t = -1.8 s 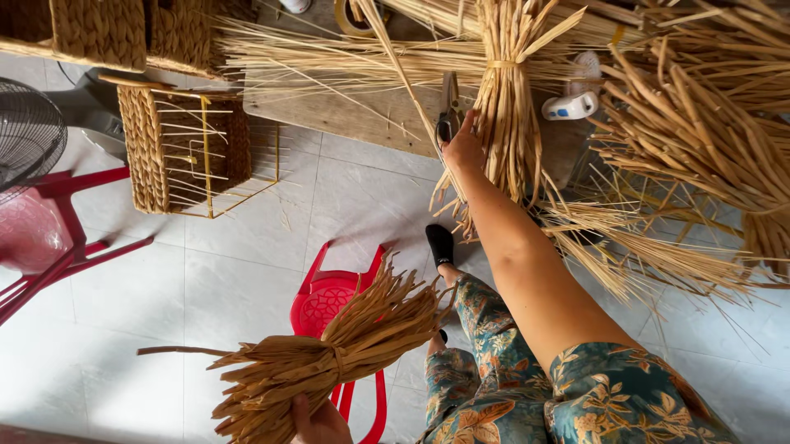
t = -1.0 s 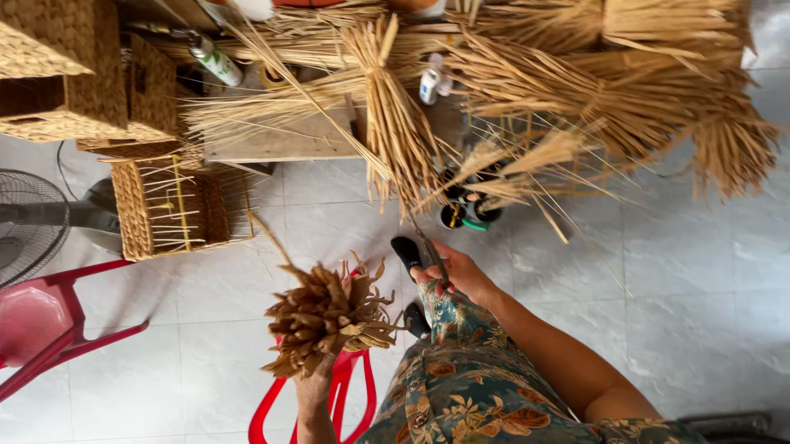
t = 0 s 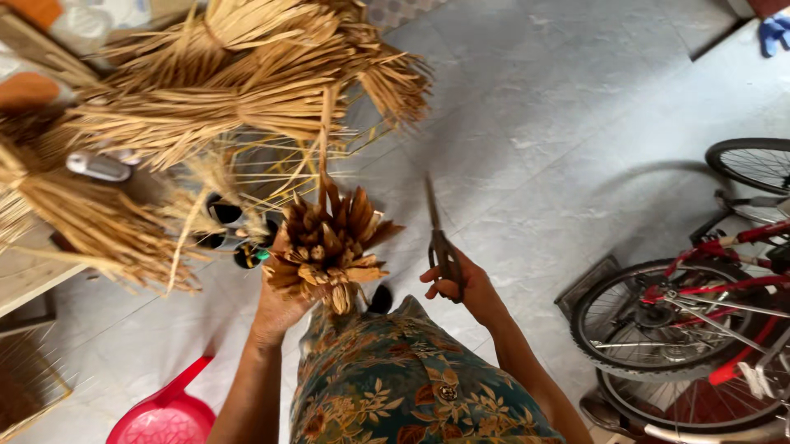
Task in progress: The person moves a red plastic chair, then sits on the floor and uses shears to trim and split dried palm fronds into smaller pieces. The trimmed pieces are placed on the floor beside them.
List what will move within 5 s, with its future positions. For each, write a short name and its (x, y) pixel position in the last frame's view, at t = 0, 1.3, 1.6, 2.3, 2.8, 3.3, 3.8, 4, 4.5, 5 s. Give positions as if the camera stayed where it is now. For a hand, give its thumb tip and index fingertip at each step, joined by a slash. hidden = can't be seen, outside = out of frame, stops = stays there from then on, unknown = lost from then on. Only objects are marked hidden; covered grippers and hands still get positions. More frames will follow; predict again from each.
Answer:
bundle of dried palm fronds: (327, 247) outside outside outside outside outside outside outside outside outside
large metal shears: (439, 244) (557, 11) outside hidden hidden hidden hidden hidden hidden hidden
small red plastic chair: hidden outside outside outside outside outside outside outside outside (411, 34)
left hand: (335, 280)/(302, 214) outside outside outside outside outside outside outside outside outside
right hand: (442, 285)/(439, 245) (545, 6)/outside outside outside outside outside outside outside outside outside

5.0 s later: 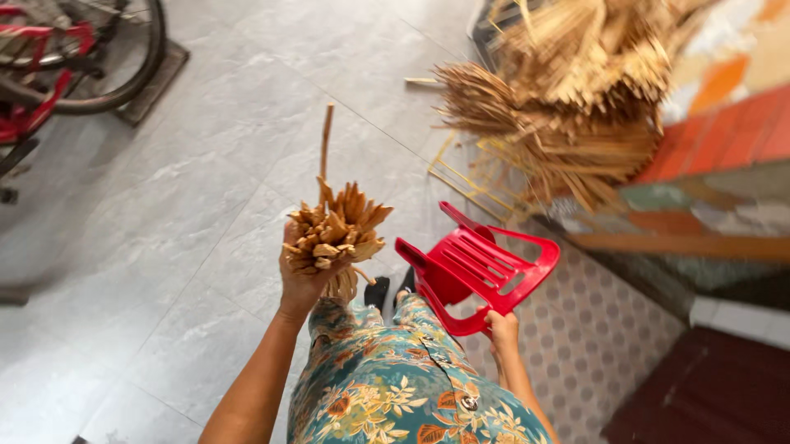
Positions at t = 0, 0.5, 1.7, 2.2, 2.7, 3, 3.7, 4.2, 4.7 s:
bundle of dried palm fronds: (336, 234) (203, 195) outside outside outside outside outside outside outside
large metal shears: hidden (242, 149) outside outside outside outside outside outside outside
small red plastic chair: (469, 265) (365, 173) (397, 24) outside outside (400, 6) (378, 49) (371, 44) (371, 44)
left hand: (350, 255)/(321, 223) (228, 203)/(187, 191) outside outside outside outside outside outside outside
right hand: (485, 307)/(480, 297) (401, 173)/(390, 154) outside outside outside outside outside/(367, 6) outside outside

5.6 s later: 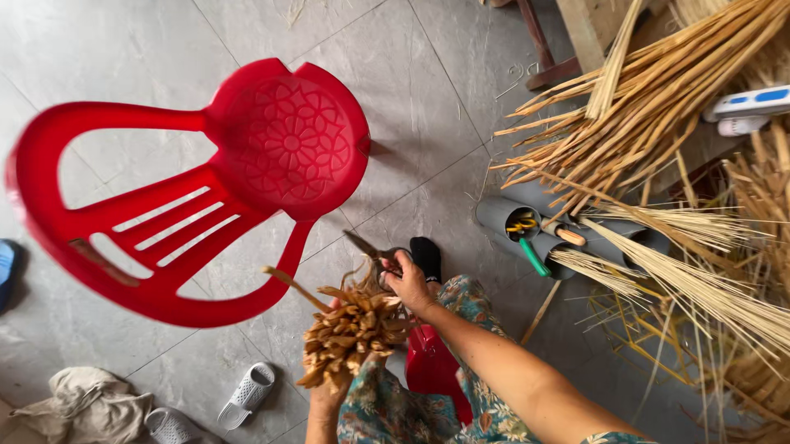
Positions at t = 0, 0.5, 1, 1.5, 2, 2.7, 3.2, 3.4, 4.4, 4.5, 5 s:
bundle of dried palm fronds: (352, 333) (314, 295) (289, 291) (204, 326) (178, 397) (229, 394) (275, 371) (277, 368) (284, 344) (282, 347) (283, 350)
large metal shears: (377, 255) (372, 226) (357, 222) (364, 218) (347, 229) (310, 336) (269, 336) (238, 333) (250, 314) (251, 313) (256, 324)
left hand: (367, 347)/(335, 307) (312, 311)/(283, 290) (261, 289)/(229, 275) (176, 379)/(140, 370) outside/(125, 435) outside/(161, 428) (204, 411)/(202, 369) (225, 425)/(223, 371) (264, 340)/(244, 325) (257, 342)/(236, 327) (266, 344)/(251, 329)
right hand: (377, 268)/(381, 255) (357, 235)/(365, 234) (353, 246)/(352, 247) (359, 237)/(356, 236) (338, 244)/(343, 245) (324, 347)/(314, 338) (280, 361)/(267, 341) (247, 353)/(246, 334) (259, 325)/(260, 319) (262, 324)/(259, 316) (273, 341)/(269, 331)

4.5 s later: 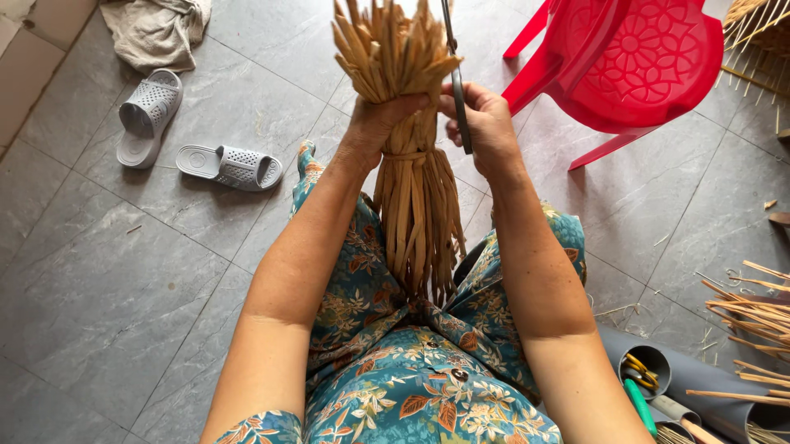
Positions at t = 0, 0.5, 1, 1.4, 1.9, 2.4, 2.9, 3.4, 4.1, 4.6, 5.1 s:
bundle of dried palm fronds: (405, 146) (389, 158) (385, 123) (429, 141) (491, 108) (527, 189) (535, 202) (455, 167) (419, 138) (416, 130) (470, 166)
large metal shears: (457, 80) (446, 90) (642, 76) (533, 67) (520, 74) (511, 91) (501, 87) (598, 162) (633, 175) (632, 187) (607, 177)
left hand: (421, 101)/(418, 78) (425, 112)/(425, 94) (336, 55)/(319, 36) (292, 67)/(275, 54) (337, 124)/(324, 107) (343, 204)/(341, 189) (375, 233)/(375, 220) (341, 217)/(341, 206) (385, 206)/(386, 200) (414, 199)/(415, 194) (396, 150)/(397, 153)
right hand: (444, 100)/(447, 96) (421, 124)/(430, 116) (551, 92)/(552, 92) (498, 94)/(499, 90) (497, 109)/(492, 102) (492, 128)/(491, 121) (477, 130)/(479, 130) (631, 125)/(592, 136) (630, 146)/(619, 152) (608, 176)/(606, 172) (575, 176)/(579, 167)

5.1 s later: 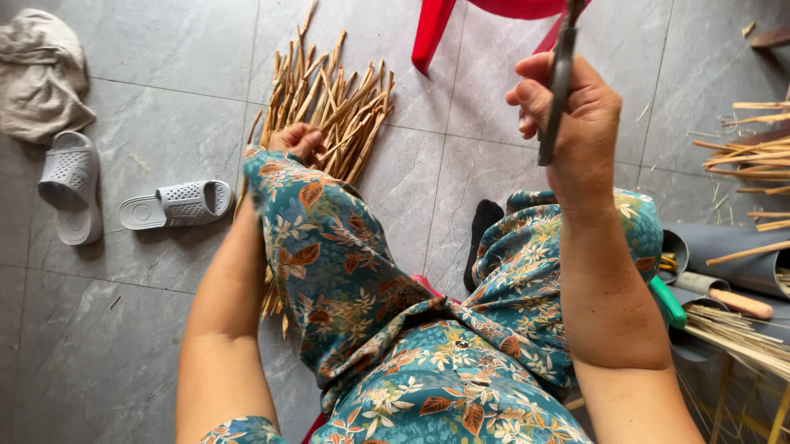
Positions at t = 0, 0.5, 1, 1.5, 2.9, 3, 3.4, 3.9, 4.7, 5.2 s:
large metal shears: (562, 68) (502, 82) (493, 109) (482, 119) (474, 127) (471, 127) (466, 124) (506, 83) (664, 48) (713, 37)
long dried palm frond strips: (300, 138) (318, 57) (337, 94) (362, 113) (375, 140) (378, 148) (383, 155) (450, 155) (454, 110) (432, 134)
left hand: (322, 127)/(326, 130) (310, 61)/(322, 73) (329, 104)/(339, 111) (349, 120)/(358, 127) (355, 144)/(366, 149) (359, 152)/(371, 155) (370, 155)/(384, 162) (435, 180)/(447, 190) (389, 145)/(376, 141) (430, 153)/(422, 156)
right hand: (522, 82)/(524, 69) (484, 115)/(487, 109) (479, 138)/(483, 138) (478, 144)/(476, 153) (481, 154)/(466, 161) (479, 159)/(462, 163) (467, 148)/(466, 157) (475, 145)/(469, 104) (604, 57)/(615, 38) (639, 47)/(647, 40)

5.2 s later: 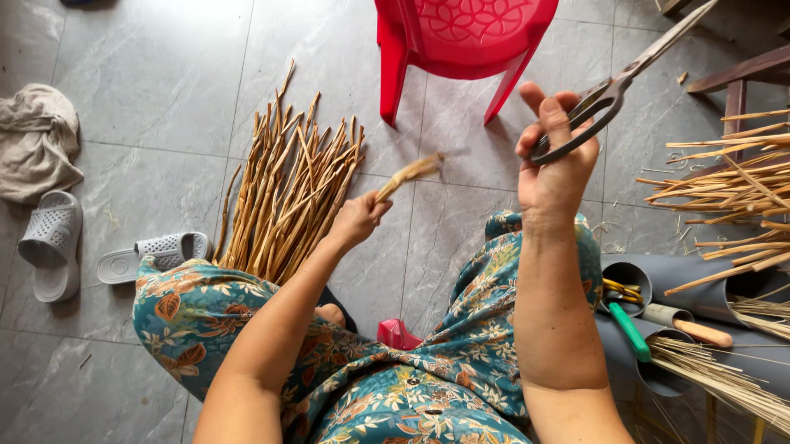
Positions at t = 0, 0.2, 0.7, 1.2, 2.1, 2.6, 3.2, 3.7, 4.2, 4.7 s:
large metal shears: (611, 92) (555, 95) (485, 127) (662, 109) (596, 90) (462, 102) (542, 86) (537, 83) (608, 90) (681, 121)
taller red plastic chair: (467, 25) (467, 25) (467, 25) outside outside outside outside outside outside outside
long dried palm frond strips: (397, 181) (370, 119) (454, 119) (604, 120) (556, 103) (454, 29) (471, 29) (482, 29) (566, 90) (628, 120)
left hand: (395, 198)/(390, 202) (379, 134)/(394, 146) (411, 79)/(435, 87) outside (410, 56)/(412, 90) outside outside outside outside outside
right hand: (553, 102)/(561, 96) (497, 121)/(506, 116) (454, 151)/(463, 138) (606, 114)/(609, 106) (544, 100)/(554, 91) (447, 135)/(453, 115) (521, 103)/(509, 106) (488, 100)/(507, 86) (559, 86)/(551, 85) (630, 114)/(619, 112)

